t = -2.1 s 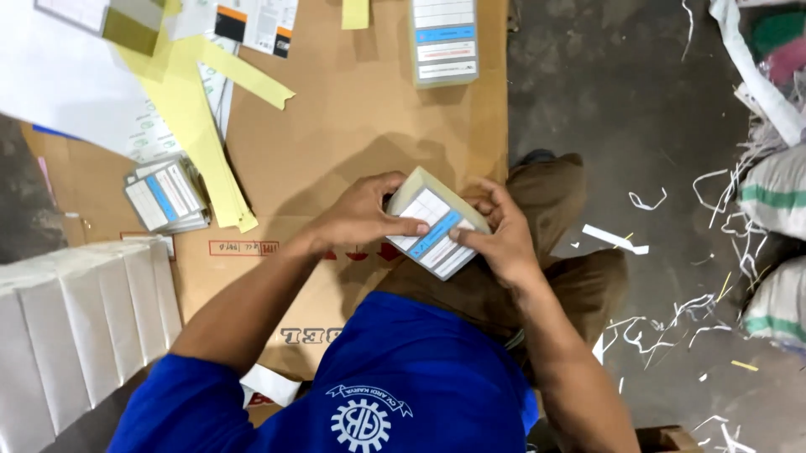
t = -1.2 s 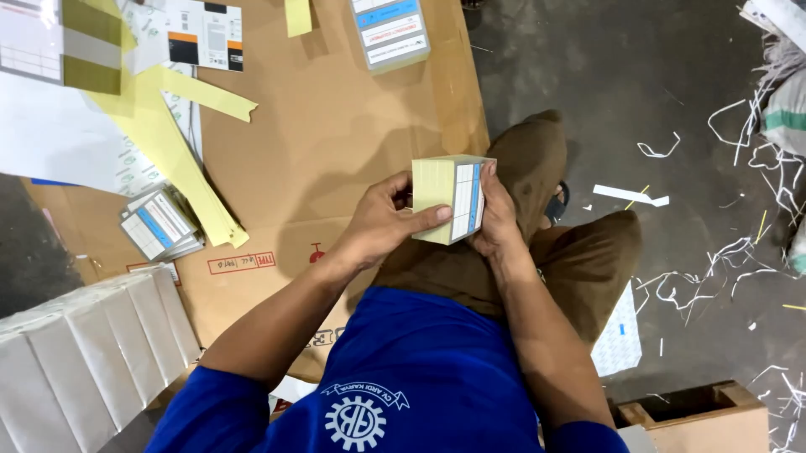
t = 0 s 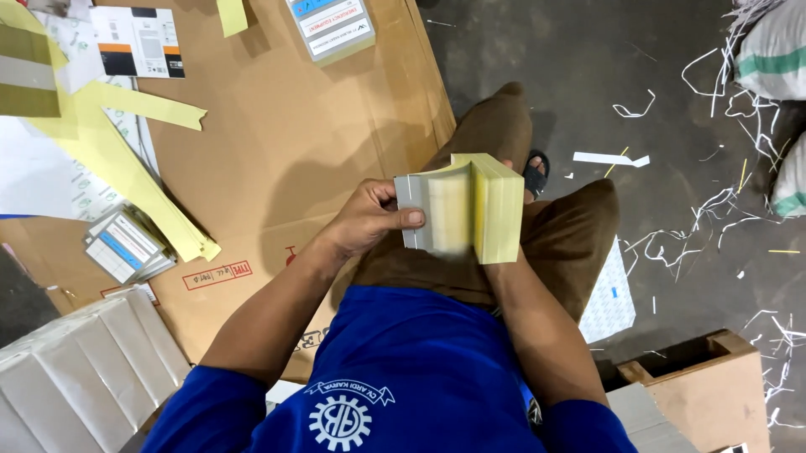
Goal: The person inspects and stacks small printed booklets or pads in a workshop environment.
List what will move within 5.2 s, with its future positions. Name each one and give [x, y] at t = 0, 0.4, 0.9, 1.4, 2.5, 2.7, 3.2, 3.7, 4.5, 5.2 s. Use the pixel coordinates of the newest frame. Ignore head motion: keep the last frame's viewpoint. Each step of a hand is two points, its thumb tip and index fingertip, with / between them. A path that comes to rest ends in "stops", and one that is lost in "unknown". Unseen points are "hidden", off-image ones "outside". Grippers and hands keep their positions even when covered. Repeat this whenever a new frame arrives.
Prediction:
thick stack of blue-striped labels: [463, 208] [468, 209] [467, 210] [436, 187] [391, 218] [390, 216] [389, 215] [390, 214] [423, 221] [441, 228]
left hand: [418, 217]/[429, 203] [412, 215]/[427, 205] [410, 214]/[425, 206] [361, 165]/[402, 168] [324, 158]/[382, 167] [321, 161]/[381, 173] [320, 162]/[376, 171] [322, 161]/[377, 171] [350, 156]/[403, 185] [367, 166]/[430, 197]
right hand: [505, 175]/[466, 168] [505, 188]/[484, 172] [504, 186]/[492, 173] [475, 160]/[447, 168] [393, 271]/[395, 220] [399, 259]/[396, 221] [392, 264]/[392, 220] [380, 270]/[389, 217] [416, 250]/[419, 218] [449, 249]/[444, 225]

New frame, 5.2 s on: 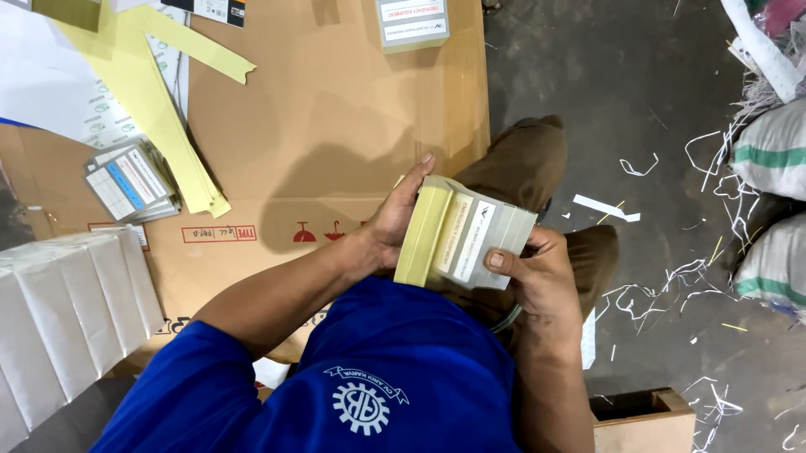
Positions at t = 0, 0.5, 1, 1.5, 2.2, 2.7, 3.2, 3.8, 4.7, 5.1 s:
thick stack of blue-striped labels: [460, 234] [452, 233] [412, 204] [363, 163] [374, 155] [331, 94] stops
thick stack of blue-striped labels: [413, 19] [413, 19] [413, 19] [413, 19] [413, 19] [423, 10] [422, 32] [435, 39] [470, 117] [483, 133]
left hand: [430, 156]/[480, 202] [424, 159]/[461, 204] [361, 160]/[397, 184] [341, 180]/[354, 168] [371, 179]/[376, 183] outside [430, 40]/outside [440, 47]/[433, 3] [444, 134]/[446, 97] [498, 149]/[504, 117]
right hand: [490, 257]/[488, 233] [494, 254]/[487, 236] [429, 229]/[452, 177] [381, 144]/[386, 100] [385, 120]/[385, 75] [429, 50]/[421, 52] [438, 52]/[440, 45] [450, 60]/[457, 52] [506, 135]/[497, 127] [536, 139]/[517, 127]

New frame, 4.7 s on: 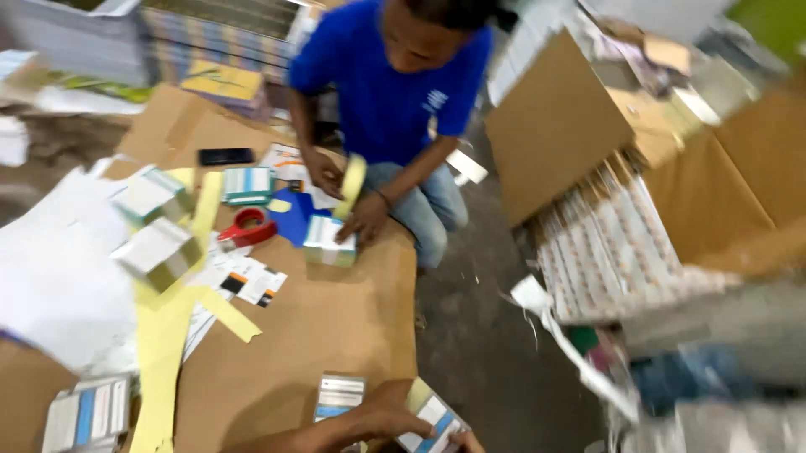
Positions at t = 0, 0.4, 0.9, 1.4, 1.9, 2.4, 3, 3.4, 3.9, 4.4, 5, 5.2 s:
thick stack of blue-striped labels: [431, 422] [455, 443] outside outside outside outside outside outside outside outside outside outside
left hand: [430, 434]/[428, 404] outside/[464, 426] outside/[442, 452] outside/[400, 449] outside outside outside outside outside outside outside [427, 452]/outside
right hand: [456, 442]/[447, 434] [489, 447]/[471, 435] outside outside outside outside outside outside outside outside outside outside

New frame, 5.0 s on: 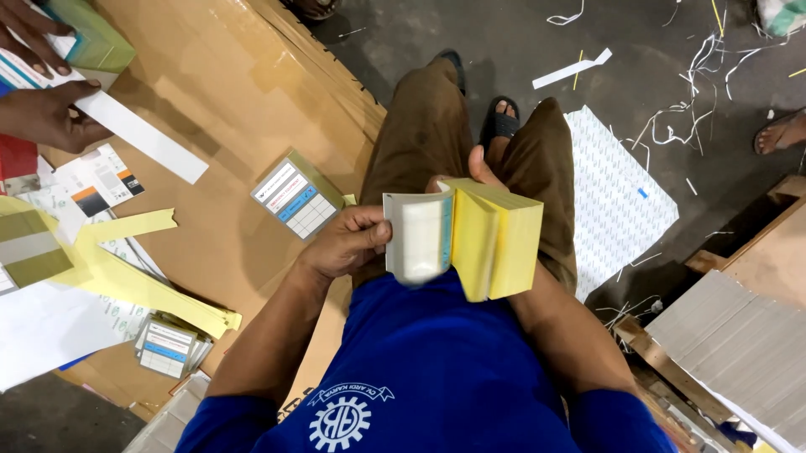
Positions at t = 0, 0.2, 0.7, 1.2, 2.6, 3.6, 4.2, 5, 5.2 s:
thick stack of blue-striped labels: [467, 237] [441, 212] [430, 182] [415, 205] [388, 194] [324, 213] [278, 269] stops
left hand: [384, 228]/[406, 228] [376, 198]/[415, 192] [394, 150]/[400, 152] [353, 156]/[405, 167] [340, 179]/[369, 175] [341, 231]/[354, 206] [259, 283]/[278, 236] [269, 252]/[286, 225] [267, 253]/[282, 225]
right hand: [477, 150]/[451, 200] [492, 138]/[452, 171] [493, 147]/[474, 149] [422, 216]/[422, 183] [420, 202]/[417, 162] [293, 221]/[271, 205] [275, 301]/[219, 251] [279, 300]/[227, 294] [277, 301]/[224, 291]

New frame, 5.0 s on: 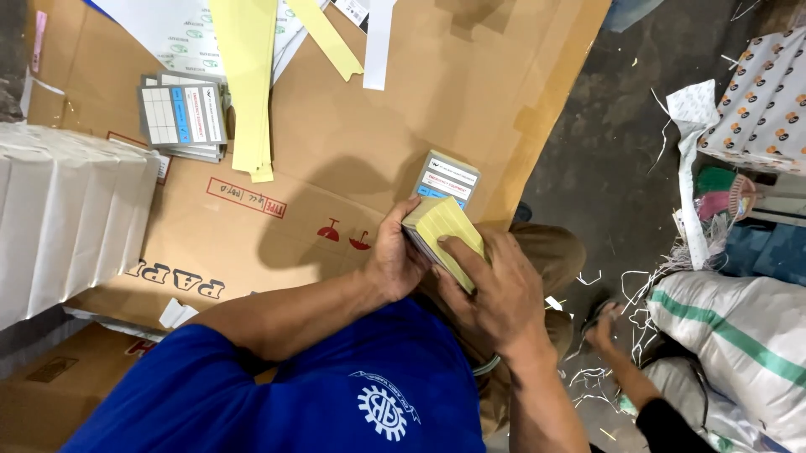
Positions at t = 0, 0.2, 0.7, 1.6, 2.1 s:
thick stack of blue-striped labels: [445, 240] [444, 242] [445, 241] [440, 211] [435, 206]
left hand: [413, 197]/[444, 201] [413, 196]/[444, 199] [413, 194]/[443, 199] [393, 215]/[431, 217] [404, 211]/[433, 207]
right hand: [440, 273]/[446, 238] [439, 272]/[452, 235] [440, 272]/[463, 229] [455, 213]/[451, 170] [446, 201]/[441, 165]

